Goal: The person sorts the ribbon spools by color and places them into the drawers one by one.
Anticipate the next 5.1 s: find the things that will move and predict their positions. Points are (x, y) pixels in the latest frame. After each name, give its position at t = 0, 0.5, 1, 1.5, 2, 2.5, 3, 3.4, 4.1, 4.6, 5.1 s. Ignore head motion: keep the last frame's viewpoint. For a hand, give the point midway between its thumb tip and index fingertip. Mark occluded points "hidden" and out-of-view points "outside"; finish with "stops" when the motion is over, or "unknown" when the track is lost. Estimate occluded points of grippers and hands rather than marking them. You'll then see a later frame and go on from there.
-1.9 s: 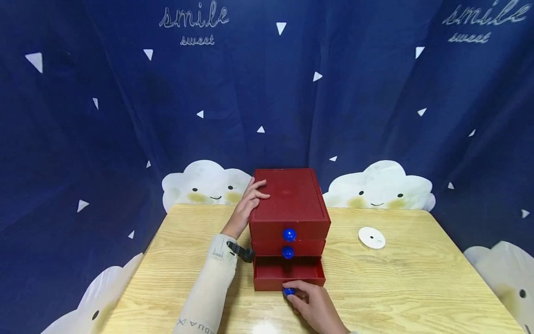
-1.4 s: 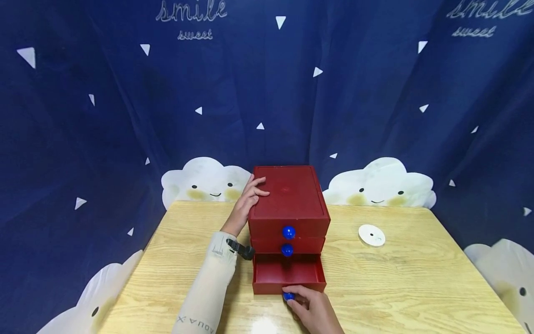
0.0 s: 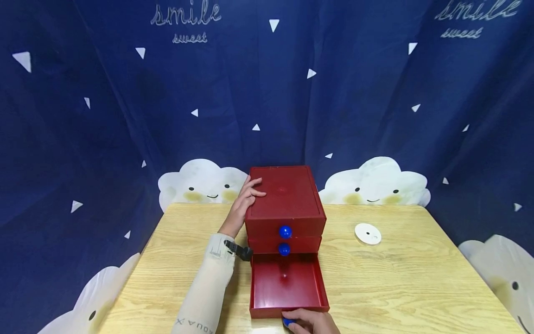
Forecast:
right hand: (287, 320) (288, 322) (288, 326) (288, 328) outside outside outside (336, 320) (358, 277) (364, 257) (371, 248)

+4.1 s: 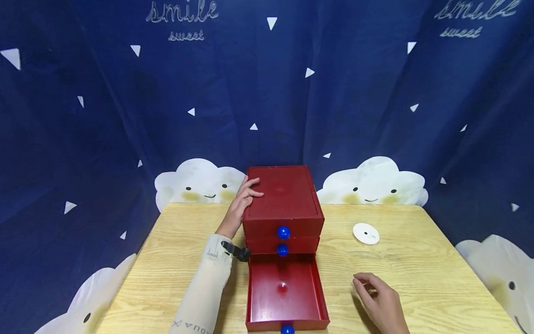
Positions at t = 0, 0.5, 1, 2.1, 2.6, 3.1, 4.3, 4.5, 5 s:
white ribbon spool: (365, 234) (365, 234) (365, 234) (364, 233) (362, 232) (361, 232) (361, 237) (357, 241) (346, 255)
right hand: (356, 278) (362, 258) (370, 248) (366, 232) (359, 230) (358, 232) (363, 236) (358, 239) (346, 254)

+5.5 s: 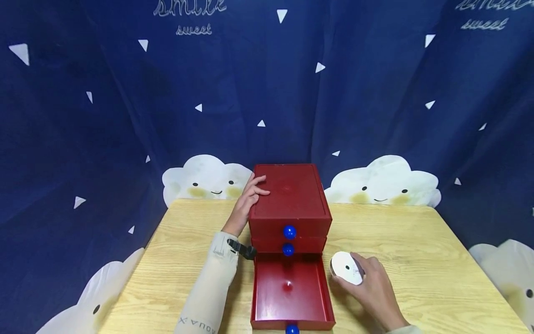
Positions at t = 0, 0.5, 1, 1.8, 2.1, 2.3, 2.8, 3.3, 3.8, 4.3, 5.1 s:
white ribbon spool: (346, 268) (334, 272) (319, 272) (298, 279) (292, 281) (289, 281) (286, 284) stops
right hand: (344, 266) (332, 269) (317, 271) (294, 279) (289, 282) (287, 287) (284, 291) (281, 288) stops

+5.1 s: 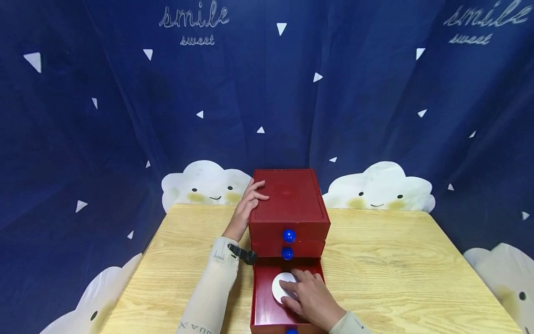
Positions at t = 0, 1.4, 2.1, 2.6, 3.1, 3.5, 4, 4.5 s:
right hand: (283, 290) (285, 315) outside outside outside outside stops

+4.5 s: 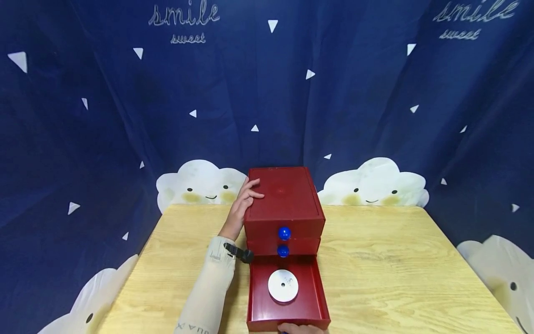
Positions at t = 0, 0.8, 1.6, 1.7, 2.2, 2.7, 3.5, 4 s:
red plastic drawer with blue knob: (286, 294) (286, 289) (285, 282) (284, 280) (283, 274) (282, 269) (282, 266) (283, 263)
right hand: outside (282, 324) (280, 306) (280, 302) (281, 289) (280, 281) (280, 275) (279, 269)

